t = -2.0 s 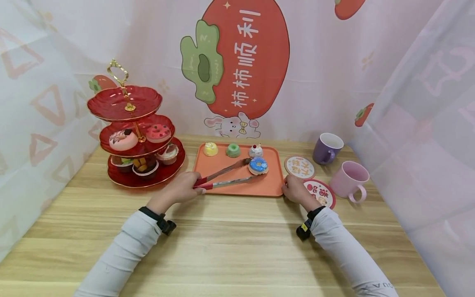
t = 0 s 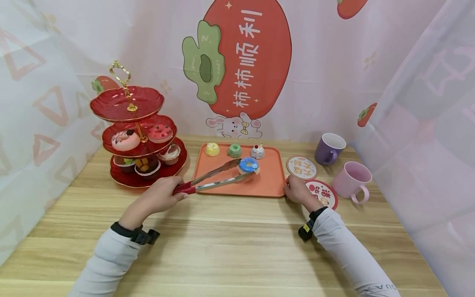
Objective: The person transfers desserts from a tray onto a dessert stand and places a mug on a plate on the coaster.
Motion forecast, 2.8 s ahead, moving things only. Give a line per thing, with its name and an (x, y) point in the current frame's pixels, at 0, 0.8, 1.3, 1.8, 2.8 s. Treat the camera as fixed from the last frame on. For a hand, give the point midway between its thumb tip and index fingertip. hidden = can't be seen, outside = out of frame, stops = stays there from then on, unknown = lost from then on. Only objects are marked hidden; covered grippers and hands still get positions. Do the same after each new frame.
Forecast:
metal tongs with red handles: (206, 181) (183, 179) (169, 180) (148, 177) (108, 175)
blue iced donut: (249, 166) (230, 159) (218, 158) (205, 150) (171, 141)
left hand: (181, 194) (156, 196) (140, 199) (118, 198) (74, 200)

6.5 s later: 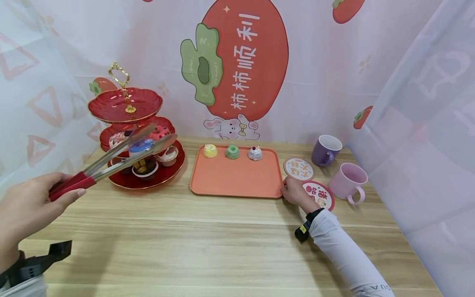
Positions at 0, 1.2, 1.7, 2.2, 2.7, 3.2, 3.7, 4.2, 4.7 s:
metal tongs with red handles: (108, 164) (150, 167) (165, 168) (172, 167) (177, 167) (180, 165) (182, 164) (180, 165) (175, 166)
left hand: (74, 189) (120, 185) (138, 185) (147, 183) (153, 180) (157, 178) (159, 177) (159, 179) (153, 177)

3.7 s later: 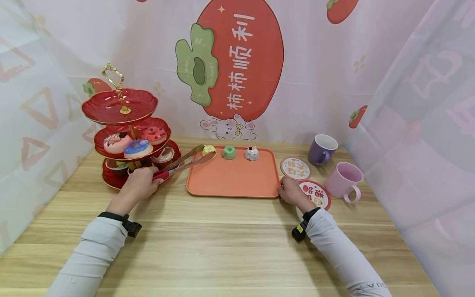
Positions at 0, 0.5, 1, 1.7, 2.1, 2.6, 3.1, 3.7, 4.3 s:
metal tongs with red handles: (178, 165) (177, 166) (171, 167) (157, 149) (143, 141) (119, 122) (99, 121) (97, 125) (98, 129)
small yellow cake: (209, 151) (209, 152) (209, 150) (207, 128) (196, 117) (171, 92) (147, 90) (139, 96) (137, 103)
left hand: (155, 178) (155, 180) (148, 179) (127, 170) (107, 163) (80, 150) (62, 152) (62, 162) (63, 164)

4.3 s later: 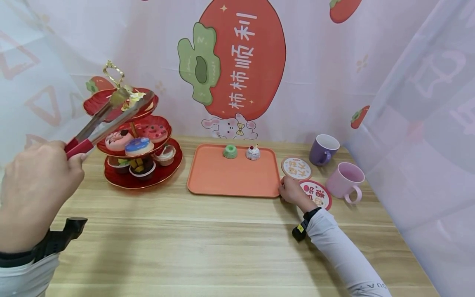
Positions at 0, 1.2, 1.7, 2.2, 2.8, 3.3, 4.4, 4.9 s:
metal tongs with red handles: (100, 126) (122, 125) (151, 133) (165, 144) (180, 158) (191, 163) (203, 165) (203, 165)
left hand: (65, 161) (89, 156) (122, 156) (138, 166) (157, 176) (169, 177) (178, 179) (178, 180)

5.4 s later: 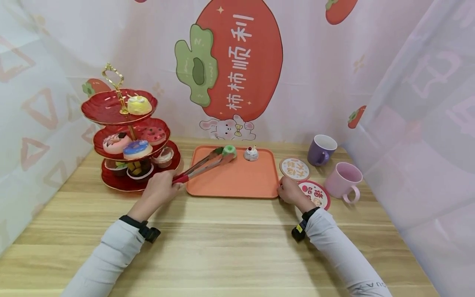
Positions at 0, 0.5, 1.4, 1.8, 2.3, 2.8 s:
metal tongs with red handles: (198, 167) (191, 167) (175, 167) (166, 163) (153, 160) (138, 152)
small green cake: (229, 152) (226, 148) (216, 144) (210, 139) (202, 134) (191, 123)
left hand: (174, 183) (165, 184) (145, 186) (134, 185) (119, 184) (100, 183)

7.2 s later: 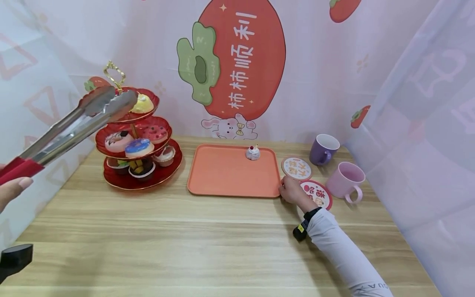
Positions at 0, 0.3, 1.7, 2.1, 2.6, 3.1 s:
metal tongs with red handles: hidden (89, 138) (168, 168) (179, 171) (195, 173) (204, 170)

